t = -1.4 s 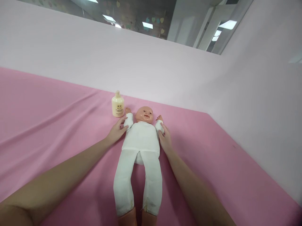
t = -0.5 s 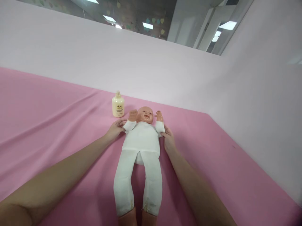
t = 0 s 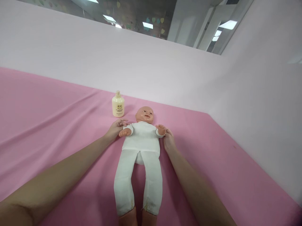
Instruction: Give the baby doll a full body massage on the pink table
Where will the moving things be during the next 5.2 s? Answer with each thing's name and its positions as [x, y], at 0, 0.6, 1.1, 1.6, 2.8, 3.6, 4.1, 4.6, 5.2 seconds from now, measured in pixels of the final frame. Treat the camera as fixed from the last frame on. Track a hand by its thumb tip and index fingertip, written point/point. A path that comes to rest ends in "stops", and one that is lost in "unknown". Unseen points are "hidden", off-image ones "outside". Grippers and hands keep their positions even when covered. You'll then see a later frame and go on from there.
left hand: [128, 127]/[127, 123] [129, 123]/[129, 118] [130, 126]/[129, 118] [128, 131]/[124, 127] [128, 124]/[128, 119] [129, 126]/[128, 117] [131, 129]/[128, 127] [129, 125]/[126, 115] [128, 125]/[128, 119]
right hand: [161, 130]/[161, 129] [161, 130]/[162, 125] [161, 131]/[162, 124] [159, 132]/[163, 133] [161, 130]/[161, 124] [160, 131]/[163, 126] [160, 131]/[163, 132] [160, 130]/[163, 121] [160, 130]/[161, 122]

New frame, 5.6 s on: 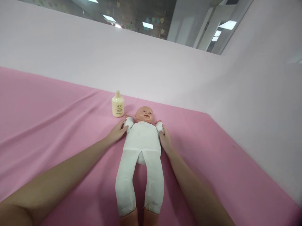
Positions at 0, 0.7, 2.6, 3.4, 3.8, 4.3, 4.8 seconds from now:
left hand: [128, 125]/[127, 119] [131, 129]/[128, 125] [130, 129]/[128, 127] [129, 124]/[129, 116] [129, 125]/[129, 118] [130, 127]/[128, 115] [129, 128]/[127, 127]
right hand: [160, 131]/[162, 122] [160, 132]/[162, 131] [161, 131]/[162, 131] [162, 130]/[163, 122] [161, 131]/[162, 122] [161, 131]/[164, 123] [160, 132]/[163, 132]

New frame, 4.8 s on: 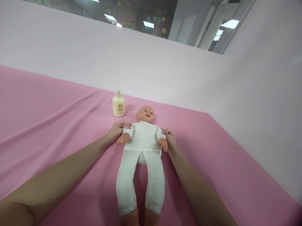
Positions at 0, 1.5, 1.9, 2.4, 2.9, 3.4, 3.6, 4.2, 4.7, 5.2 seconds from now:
left hand: [130, 128]/[128, 127] [123, 119]/[121, 115] [120, 117]/[120, 114] [112, 112]/[119, 112] [113, 113]/[121, 113] [123, 117]/[121, 112] [128, 121]/[127, 117] [133, 130]/[140, 126] [129, 123]/[125, 116] [134, 129]/[139, 124]
right hand: [160, 132]/[164, 132] [172, 130]/[184, 126] [175, 131]/[183, 128] unknown

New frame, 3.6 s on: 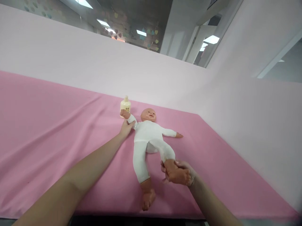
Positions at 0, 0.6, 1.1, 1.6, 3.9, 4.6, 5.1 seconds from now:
left hand: [135, 121]/[133, 118] [139, 129]/[145, 125] [136, 123]/[131, 118] [140, 128]/[144, 124] [139, 127]/[141, 122] [134, 120]/[133, 118] [137, 124]/[137, 120]
right hand: [174, 162]/[162, 163] [165, 137]/[159, 144] [178, 180]/[156, 178] [170, 140]/[159, 144] [176, 141]/[170, 150] [173, 165]/[162, 171] [178, 146]/[168, 157]

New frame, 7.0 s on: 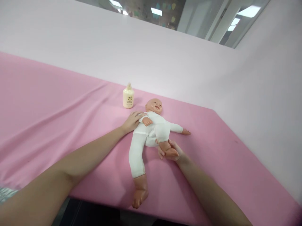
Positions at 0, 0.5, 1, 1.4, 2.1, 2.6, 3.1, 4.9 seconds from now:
left hand: [140, 118]/[146, 114] [140, 118]/[147, 115] [140, 119]/[147, 115] [141, 115]/[143, 113] [141, 119]/[148, 117] [139, 114]/[138, 110] unknown
right hand: [168, 139]/[158, 145] [169, 135]/[159, 142] [168, 134]/[159, 140] [176, 164]/[161, 173] [169, 136]/[162, 146] [175, 168]/[157, 169] [177, 150]/[159, 150] [171, 162]/[154, 158]

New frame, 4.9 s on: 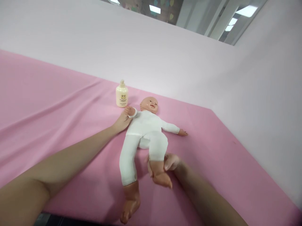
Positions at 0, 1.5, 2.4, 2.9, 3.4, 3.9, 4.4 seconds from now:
right hand: [165, 168]/[146, 162] [177, 167]/[155, 166] [164, 135]/[153, 141] [164, 136]/[152, 141] [162, 134]/[152, 141] stops

